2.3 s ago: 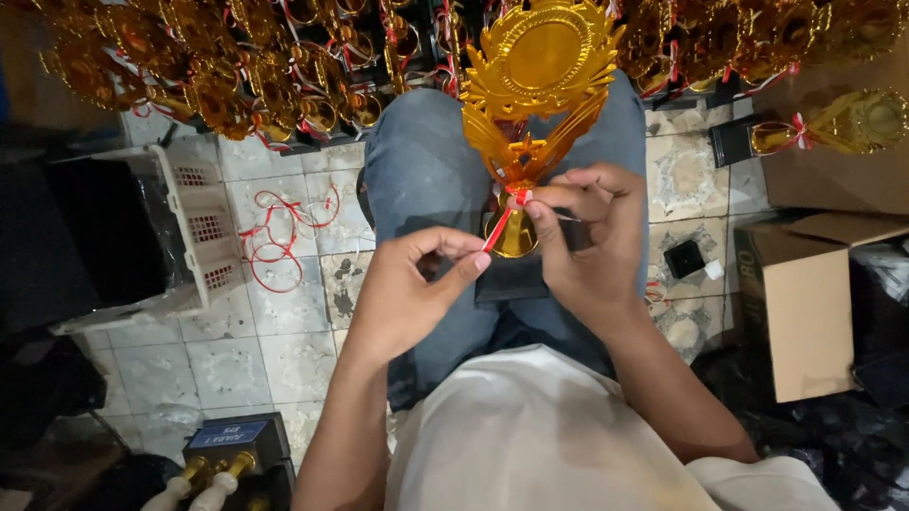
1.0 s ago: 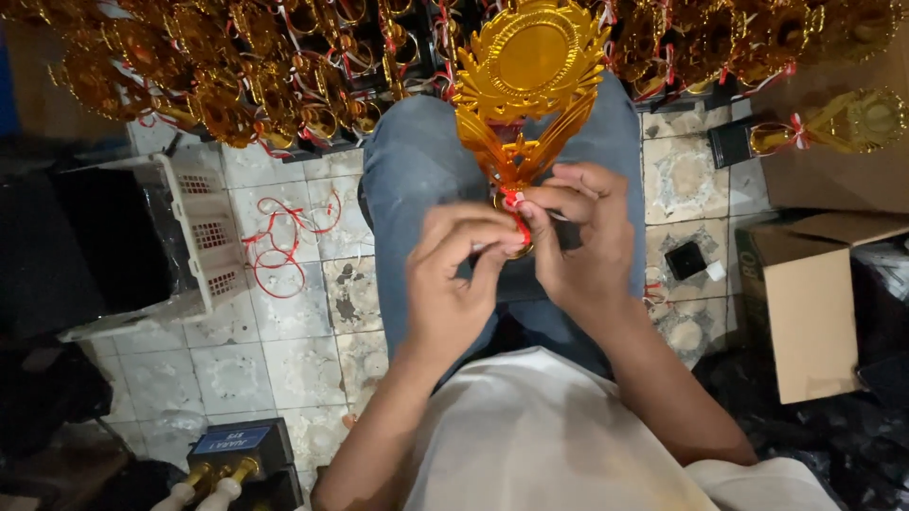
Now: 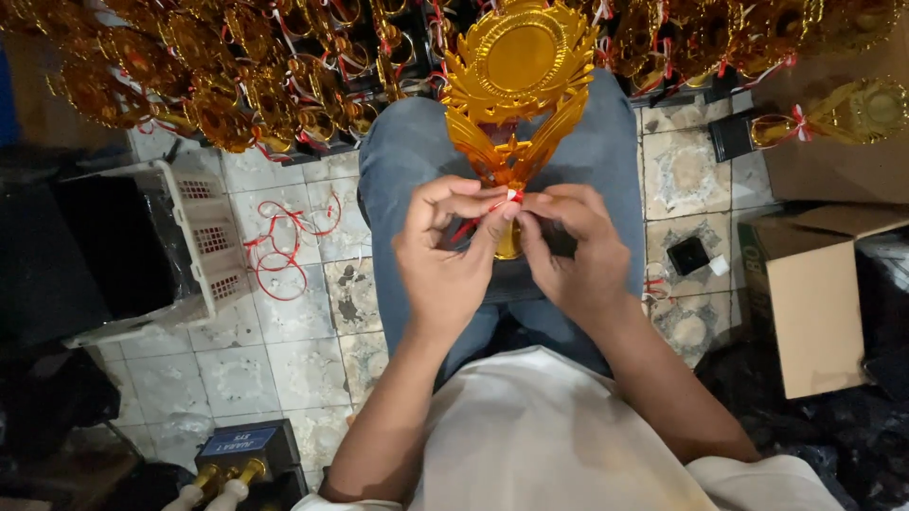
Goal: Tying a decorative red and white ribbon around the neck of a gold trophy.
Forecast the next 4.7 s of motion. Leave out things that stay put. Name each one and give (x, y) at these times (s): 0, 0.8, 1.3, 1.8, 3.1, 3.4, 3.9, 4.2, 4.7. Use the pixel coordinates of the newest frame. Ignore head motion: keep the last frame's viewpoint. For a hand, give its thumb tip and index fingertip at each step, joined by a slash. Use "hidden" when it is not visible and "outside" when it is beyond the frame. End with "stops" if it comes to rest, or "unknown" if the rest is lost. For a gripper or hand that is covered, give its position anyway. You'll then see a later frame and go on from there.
red and white ribbon: (508, 200) (510, 199) (508, 191) (524, 191) (536, 191) (501, 196) stops
left hand: (519, 203)/(484, 187) (445, 239)/(459, 226) (446, 248)/(452, 224) (518, 224)/(518, 191) (507, 225)/(512, 197) (482, 233)/(479, 201) (470, 227)/(469, 207) (463, 223)/(465, 221) (455, 238)/(459, 236)
right hand: (518, 213)/(535, 195) (605, 239)/(590, 200) (623, 228)/(599, 195) (540, 192)/(536, 192) (539, 198)/(531, 191) (520, 195)/(516, 179) (518, 194)/(562, 178) (516, 198)/(563, 169) (519, 195)/(541, 167)

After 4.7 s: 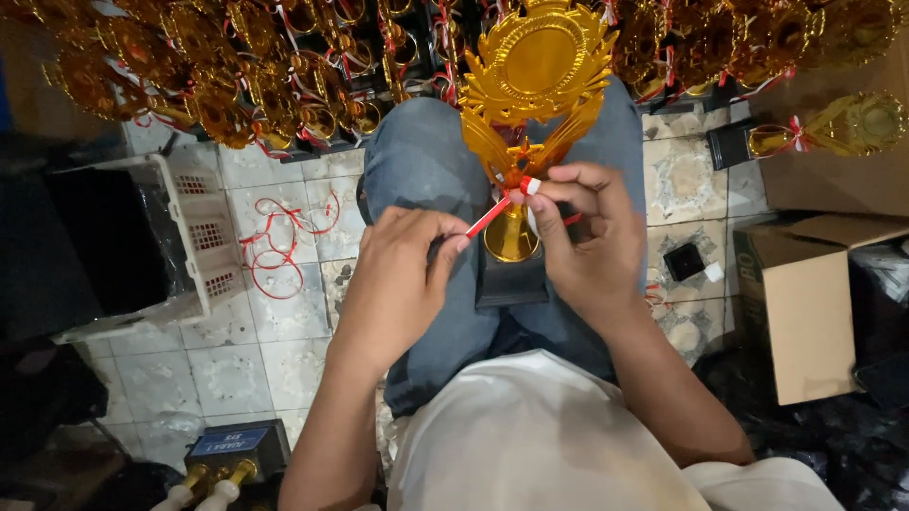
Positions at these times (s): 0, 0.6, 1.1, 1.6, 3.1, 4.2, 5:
red and white ribbon: (511, 197) (520, 200) (513, 200) (516, 198) (518, 189) (540, 207) (532, 200)
left hand: (464, 240)/(467, 239) (460, 264)/(467, 250) (457, 257)/(465, 250) (465, 275)/(471, 268) (530, 204)/(507, 176) (504, 197)/(534, 187) (523, 206)/(502, 169)
right hand: (530, 198)/(553, 171) (549, 191)/(573, 177) (552, 194)/(582, 173) (528, 198)/(551, 171) (529, 196)/(522, 185) (529, 215)/(541, 208) (552, 205)/(552, 201)

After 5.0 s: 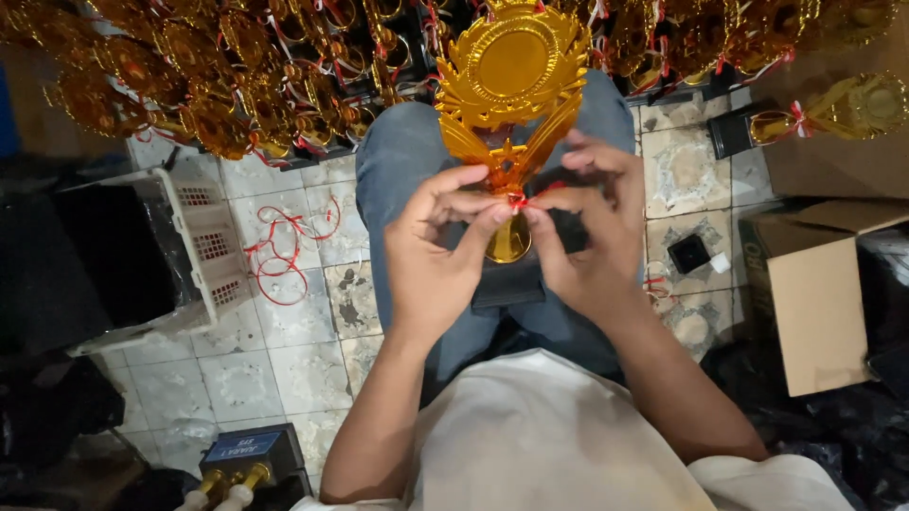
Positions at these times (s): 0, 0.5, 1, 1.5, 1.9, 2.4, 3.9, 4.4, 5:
red and white ribbon: (516, 202) (500, 196) (498, 196) (499, 199) stops
left hand: (507, 208)/(485, 172) (467, 212)/(440, 160) (444, 188)/(451, 173) (426, 200)/(452, 176) (456, 208)/(493, 188) (484, 214)/(488, 199) (490, 211)/(490, 199) (477, 210)/(477, 205) (488, 213)/(488, 218)
right hand: (535, 206)/(536, 202) (548, 215)/(565, 157) (555, 187)/(546, 170) (583, 187)/(555, 160) (565, 179)/(542, 172) (560, 179)/(543, 172) (535, 196)/(537, 190) (532, 221)/(529, 212) (527, 226)/(535, 205)

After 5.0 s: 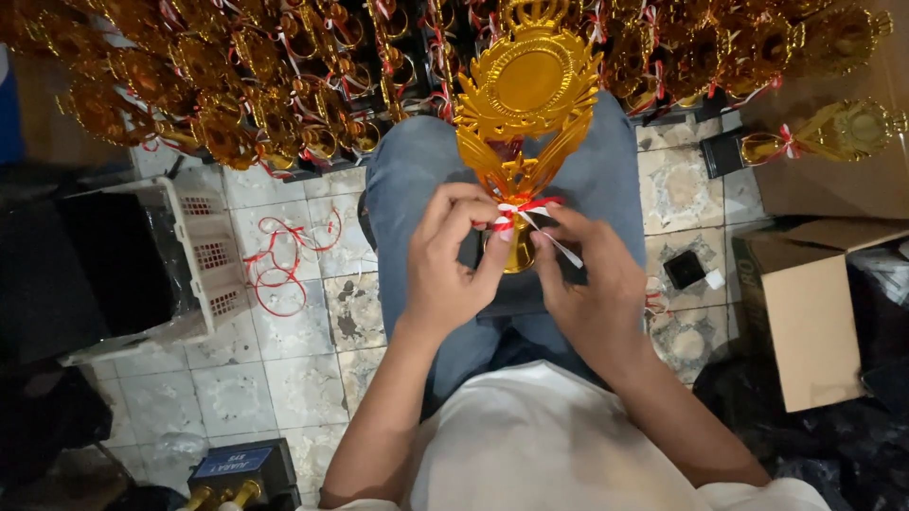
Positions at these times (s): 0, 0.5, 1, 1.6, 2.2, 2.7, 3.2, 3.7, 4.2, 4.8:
right hand: (536, 235)/(545, 215) (536, 248)/(541, 243) (572, 202)/(575, 191) (541, 255)/(537, 248) (551, 230)/(560, 230) (539, 225)/(544, 215) (540, 227)/(544, 219) (545, 215)/(545, 211) (541, 222)/(541, 219) (538, 234)/(541, 231)

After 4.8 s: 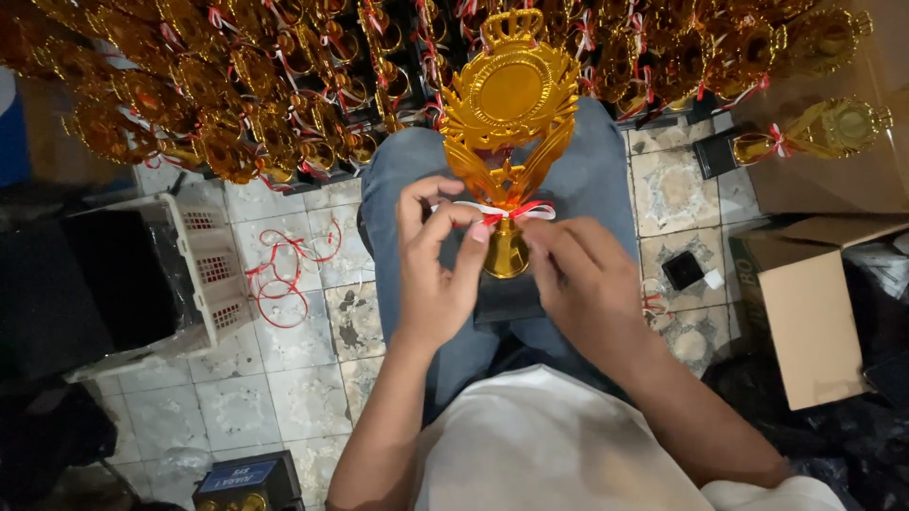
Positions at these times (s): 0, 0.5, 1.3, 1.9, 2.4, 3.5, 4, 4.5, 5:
left hand: (481, 224)/(481, 234) (493, 238)/(478, 225) (472, 208)/(477, 241) (490, 222)/(475, 239) (486, 230)/(478, 231) (482, 212)/(476, 211) stops
right hand: (527, 238)/(529, 235) (538, 229)/(516, 217) (536, 225)/(512, 214) (539, 226)/(509, 214) (546, 232)/(513, 216) (541, 232)/(509, 212) (543, 241)/(539, 242) (550, 239)/(539, 239) (554, 240)/(540, 234)

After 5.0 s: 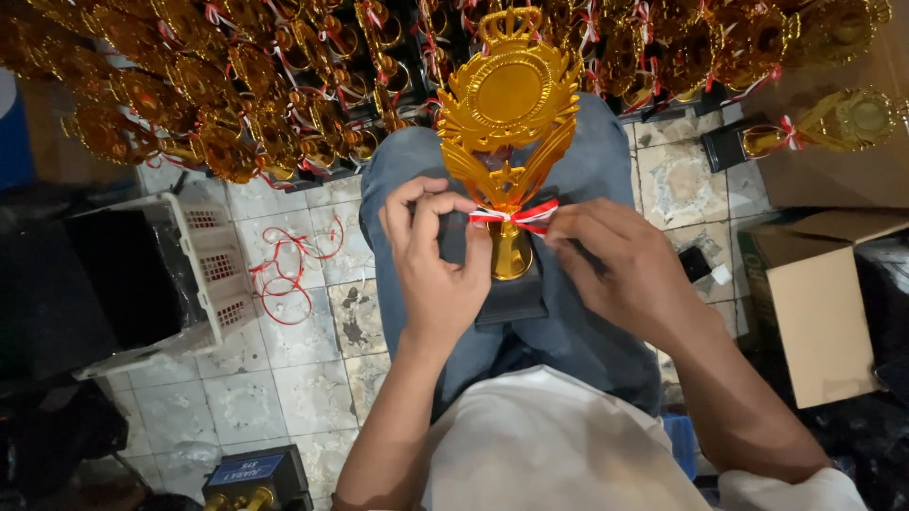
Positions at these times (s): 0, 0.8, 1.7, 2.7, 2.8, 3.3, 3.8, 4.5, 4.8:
left hand: (473, 218)/(469, 215) (484, 230)/(477, 227) (488, 226)/(480, 228) (479, 218)/(488, 213) (482, 220)/(489, 217) (503, 222)/(489, 228) (457, 200)/(480, 235) (457, 193)/(473, 238) (451, 191)/(470, 234)
right hand: (555, 244)/(540, 238) (527, 235)/(516, 213) (529, 232)/(508, 216) (530, 227)/(505, 213) (530, 228)/(506, 213) (529, 233)/(504, 216) (531, 230)/(513, 222) (538, 220)/(508, 216) (540, 223)/(507, 214)

